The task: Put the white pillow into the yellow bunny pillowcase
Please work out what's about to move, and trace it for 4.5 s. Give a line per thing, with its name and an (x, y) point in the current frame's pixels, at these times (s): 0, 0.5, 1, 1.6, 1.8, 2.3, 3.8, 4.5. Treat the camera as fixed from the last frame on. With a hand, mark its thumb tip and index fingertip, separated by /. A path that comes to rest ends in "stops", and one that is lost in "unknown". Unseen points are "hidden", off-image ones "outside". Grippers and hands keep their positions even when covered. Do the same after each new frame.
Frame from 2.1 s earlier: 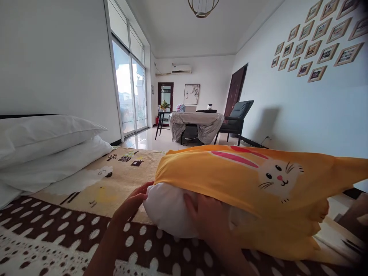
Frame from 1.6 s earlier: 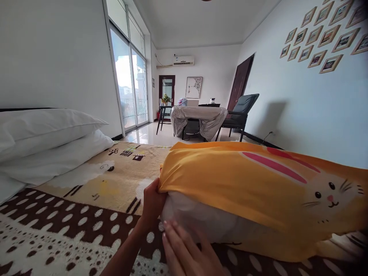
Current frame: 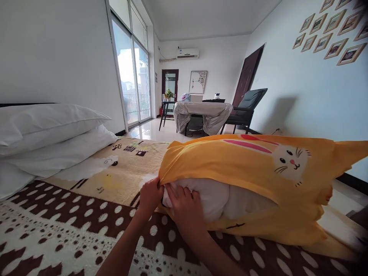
yellow bunny pillowcase: (250, 178) (243, 171) (249, 173) (251, 168) (247, 162) (238, 168) (171, 171) (181, 206)
white pillow: (221, 199) (237, 195) (245, 199) (241, 196) (241, 182) (240, 185) (176, 211) hidden
left hand: (160, 184)/(160, 187) (179, 195)/(178, 207) (173, 190)/(174, 197) (175, 169)/(181, 160) (199, 156)/(207, 152) (197, 182)/(201, 183) (176, 192)/(184, 193) (122, 224)/(119, 188)
right hand: (171, 199)/(168, 183) (180, 190)/(180, 188) (182, 194)/(177, 186) (208, 187)/(206, 183) (201, 180)/(198, 162) (192, 182)/(191, 172) (193, 202)/(186, 189) (270, 165)/(262, 160)

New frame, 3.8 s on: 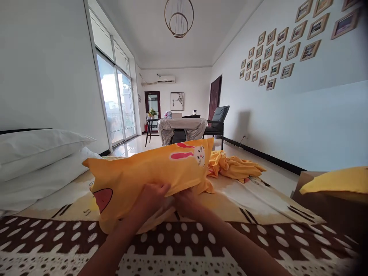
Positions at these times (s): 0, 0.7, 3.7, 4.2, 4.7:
yellow bunny pillowcase: (155, 178) (164, 203) (166, 173) (162, 173) (156, 181)
white pillow: (161, 210) hidden (157, 204) (148, 216) (142, 208)
left hand: (160, 193)/(167, 193) (119, 218)/(118, 187) unknown
right hand: (175, 201)/(168, 191) (226, 164)/(222, 161) (255, 129)/(253, 130) (252, 129)/(252, 132) (228, 138)/(229, 143)

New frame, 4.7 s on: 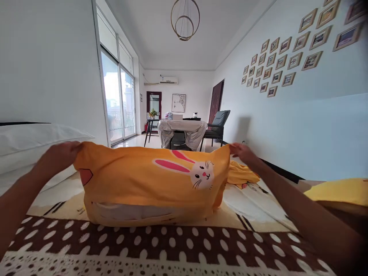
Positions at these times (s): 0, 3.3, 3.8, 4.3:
yellow bunny pillowcase: (154, 184) hidden (176, 150) (192, 100)
white pillow: (138, 212) hidden (165, 188) (194, 158)

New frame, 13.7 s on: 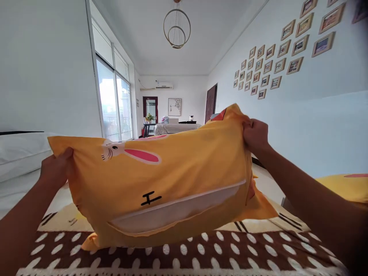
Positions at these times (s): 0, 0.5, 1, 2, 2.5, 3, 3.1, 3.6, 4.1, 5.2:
yellow bunny pillowcase: (164, 184) (181, 150) (178, 150) (154, 183) (158, 142) (148, 161) (152, 162) (160, 162) (156, 160) (173, 174)
white pillow: (173, 211) (203, 181) (191, 183) (172, 207) (152, 167) (163, 181) (169, 180) (178, 179) (170, 177) hidden
left hand: (75, 148)/(70, 151) (150, 109)/(146, 87) (136, 88)/(124, 90) (134, 148)/(131, 144) (132, 153)/(127, 154) (126, 157)/(126, 158) (128, 160)/(131, 160) (144, 170)/(136, 162) (118, 149)/(123, 153) (143, 179)/(142, 173)
right hand: (247, 124)/(243, 129) (162, 65)/(158, 65) (166, 100)/(157, 86) unknown

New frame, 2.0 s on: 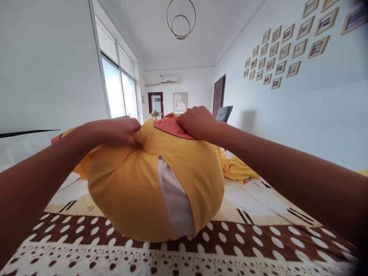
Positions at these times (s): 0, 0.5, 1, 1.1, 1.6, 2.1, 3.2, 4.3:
yellow bunny pillowcase: (158, 176) (161, 138) (153, 157) (157, 158) (164, 157) (160, 155) (176, 168) (171, 173)
white pillow: (175, 198) (157, 161) (168, 174) (173, 173) (182, 173) (175, 171) hidden hidden
left hand: (139, 144)/(136, 141) (137, 149)/(133, 150) (133, 153)/(132, 154) (135, 156)/(137, 156) (149, 165)/(142, 157) (124, 145)/(130, 149) (148, 173)/(147, 167) (142, 161)/(143, 162)

